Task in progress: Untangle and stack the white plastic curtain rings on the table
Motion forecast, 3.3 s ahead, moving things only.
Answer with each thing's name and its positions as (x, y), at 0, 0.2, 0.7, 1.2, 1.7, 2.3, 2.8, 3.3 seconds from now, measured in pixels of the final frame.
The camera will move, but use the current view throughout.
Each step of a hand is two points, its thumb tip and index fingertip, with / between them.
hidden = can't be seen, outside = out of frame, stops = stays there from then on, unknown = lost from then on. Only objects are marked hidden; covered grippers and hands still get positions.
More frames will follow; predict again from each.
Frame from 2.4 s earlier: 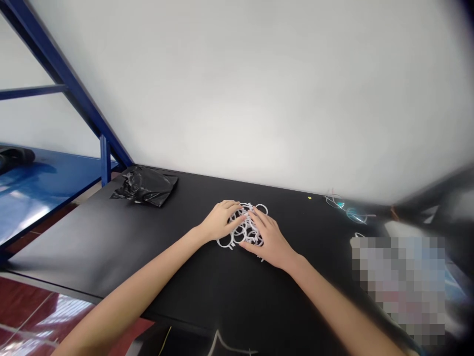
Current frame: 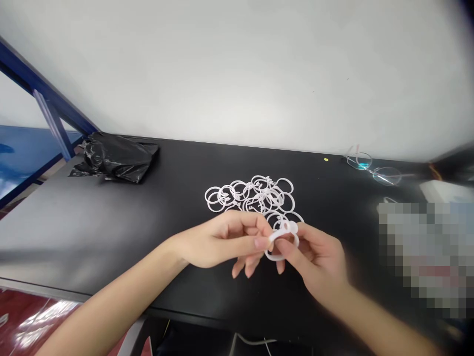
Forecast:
white plastic curtain ring: (281, 243) (308, 252) (278, 249) (282, 219) (285, 223) (281, 218) (276, 232) (284, 240)
white plastic curtain ring: hidden hidden (244, 217) (271, 222) (269, 226) (274, 230) (264, 238) (263, 240)
left hand: (278, 241)/(266, 253) (255, 229)/(253, 222) (237, 229)/(229, 238) (274, 240)/(269, 247) (280, 251)/(265, 215) (266, 224)/(269, 220) (263, 227)/(282, 226) (274, 260)/(285, 228)
right hand: (276, 243)/(272, 244) (286, 227)/(281, 236) (270, 243)/(266, 236) (284, 235)/(281, 223) (273, 239)/(278, 235) (280, 219)/(278, 220) (277, 242)/(273, 226) (279, 245)/(282, 244)

